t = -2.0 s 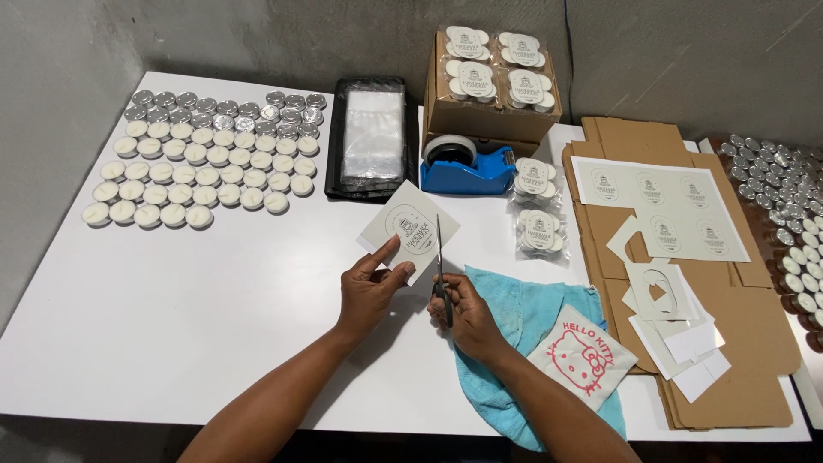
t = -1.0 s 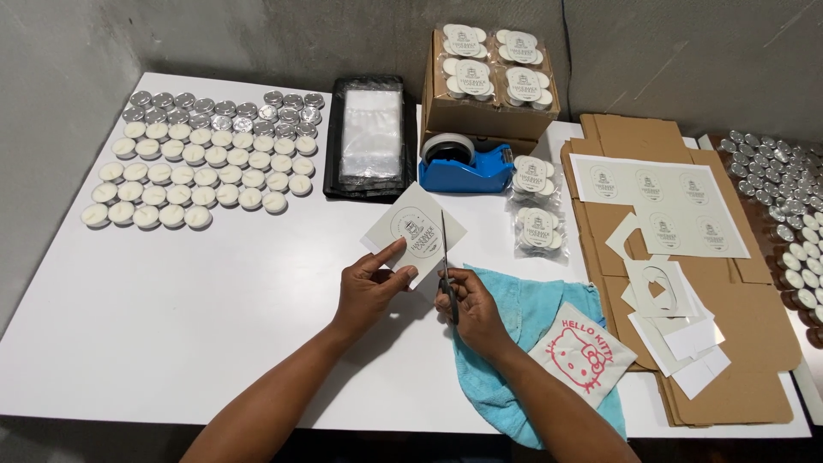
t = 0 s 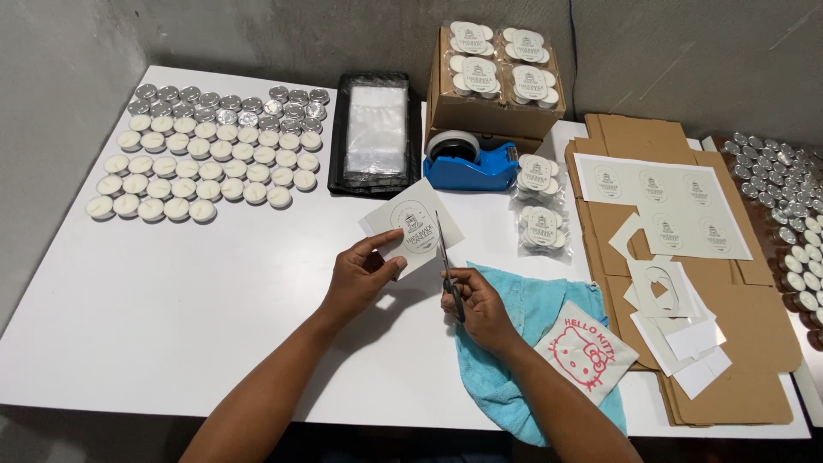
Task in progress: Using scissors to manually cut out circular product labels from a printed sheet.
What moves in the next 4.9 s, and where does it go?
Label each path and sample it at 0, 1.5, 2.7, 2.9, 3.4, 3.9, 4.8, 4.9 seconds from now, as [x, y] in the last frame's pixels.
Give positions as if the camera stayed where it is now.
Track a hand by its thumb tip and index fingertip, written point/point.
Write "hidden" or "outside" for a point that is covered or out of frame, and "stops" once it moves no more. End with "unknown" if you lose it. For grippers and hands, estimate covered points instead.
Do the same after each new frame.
paper piece with one printed round label: [413, 229] [418, 238] [416, 238] [421, 247] [422, 247] [421, 247] [425, 256] [426, 256]
left hand: [402, 264]/[396, 235] [397, 273]/[404, 245] [394, 269]/[401, 240] [399, 279]/[409, 250] [399, 278]/[409, 250] [399, 278]/[409, 250] [402, 283]/[413, 257] [402, 283]/[413, 257]
right hand: [441, 298]/[442, 274] [449, 295]/[461, 267] [445, 296]/[466, 285] [449, 293]/[470, 281] [447, 294]/[453, 265] [448, 294]/[452, 263] [457, 293]/[455, 260] [457, 292]/[455, 260]

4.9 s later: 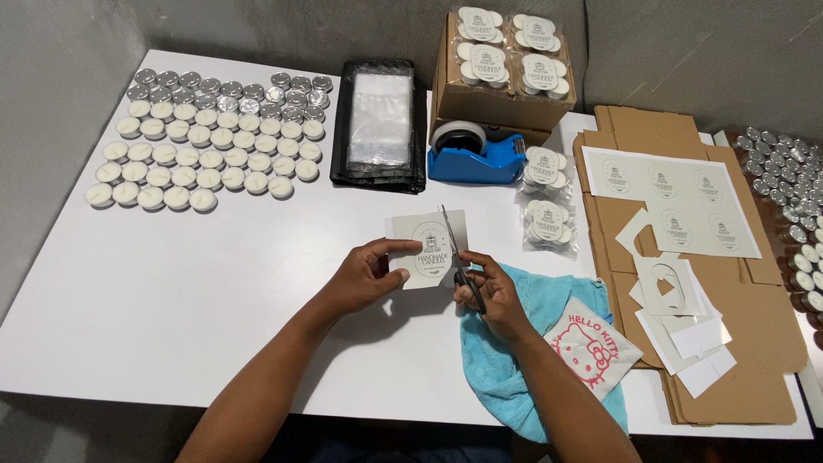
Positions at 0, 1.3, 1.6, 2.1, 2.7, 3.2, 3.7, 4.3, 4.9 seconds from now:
paper piece with one printed round label: [430, 250] [426, 251] [425, 252] [421, 254] [421, 254] [417, 256] [413, 257] [424, 231] [425, 230]
left hand: [405, 277]/[416, 251] [400, 278]/[416, 248] [397, 277]/[414, 248] [391, 277]/[409, 249] [391, 278]/[411, 248] [386, 279]/[408, 249] [378, 280]/[403, 253] [387, 240]/[390, 221] [409, 258]/[390, 225]

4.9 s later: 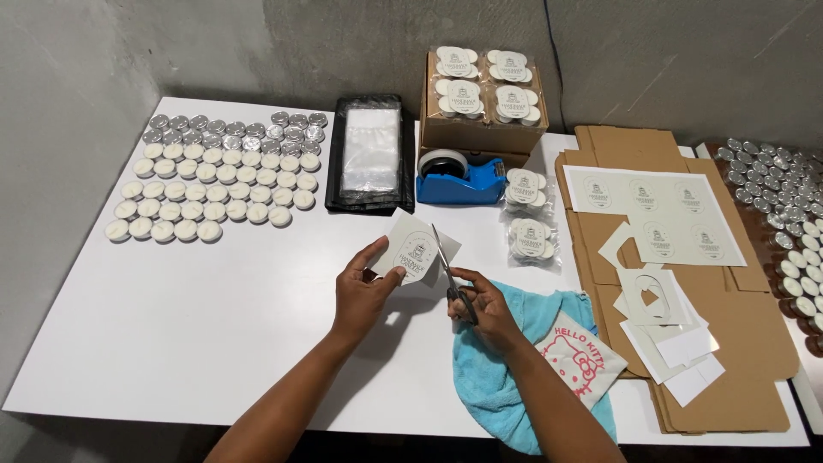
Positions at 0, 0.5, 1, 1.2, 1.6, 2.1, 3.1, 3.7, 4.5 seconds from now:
paper piece with one printed round label: [414, 250] [417, 253] [416, 250] [415, 250] [411, 249] [408, 248] [403, 253] [404, 257] [396, 262]
left hand: [400, 276]/[382, 246] [404, 276]/[384, 246] [401, 279]/[383, 249] [401, 279]/[384, 249] [396, 277]/[382, 246] [391, 274]/[382, 240] [391, 277]/[384, 242] [389, 278]/[389, 242] [374, 282]/[379, 246]

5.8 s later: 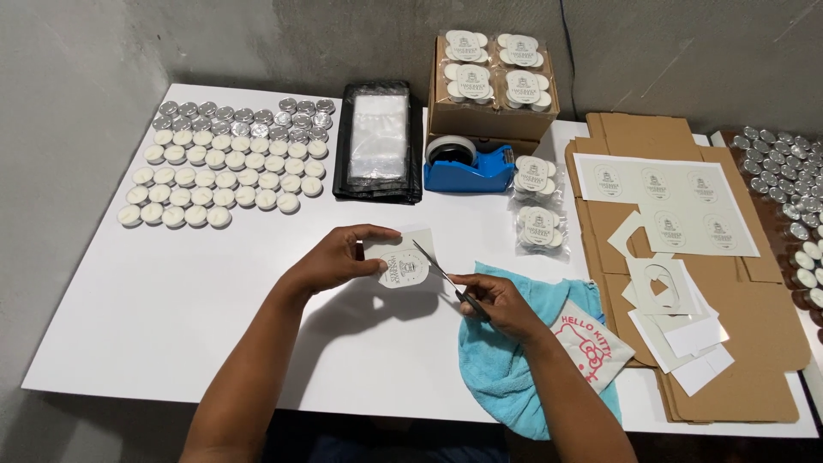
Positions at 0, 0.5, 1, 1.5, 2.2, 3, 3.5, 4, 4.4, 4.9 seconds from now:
paper piece with one printed round label: [403, 258] [407, 250] [406, 253] [404, 254] [402, 254] [415, 228] [418, 230] [418, 231] [419, 235] [425, 237]
left hand: [385, 268]/[398, 234] [399, 271]/[385, 226] [395, 274]/[388, 224] [393, 275]/[390, 223] [389, 275]/[396, 227] [403, 245]/[397, 236] [416, 251]/[398, 232] [412, 249]/[380, 223] [407, 255]/[399, 234] [417, 256]/[407, 232]

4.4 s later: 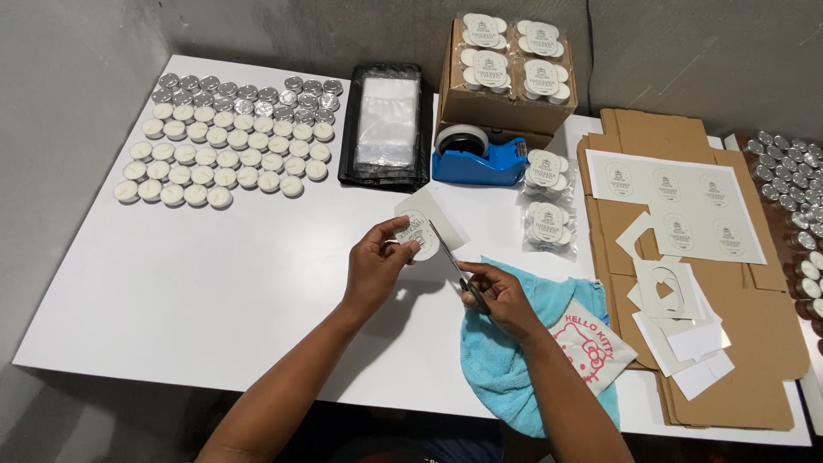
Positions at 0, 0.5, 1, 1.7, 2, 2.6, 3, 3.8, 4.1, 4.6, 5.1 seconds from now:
paper piece with one printed round label: [426, 226] [432, 229] [432, 228] [430, 230] [436, 237] [438, 236] [437, 236] [441, 244] stops
left hand: [412, 246]/[404, 224] [422, 248]/[414, 223] [421, 247]/[413, 221] [418, 247]/[410, 223] [426, 257]/[421, 229] [430, 258]/[424, 230] [429, 257]/[423, 229] [433, 264]/[430, 236] stops

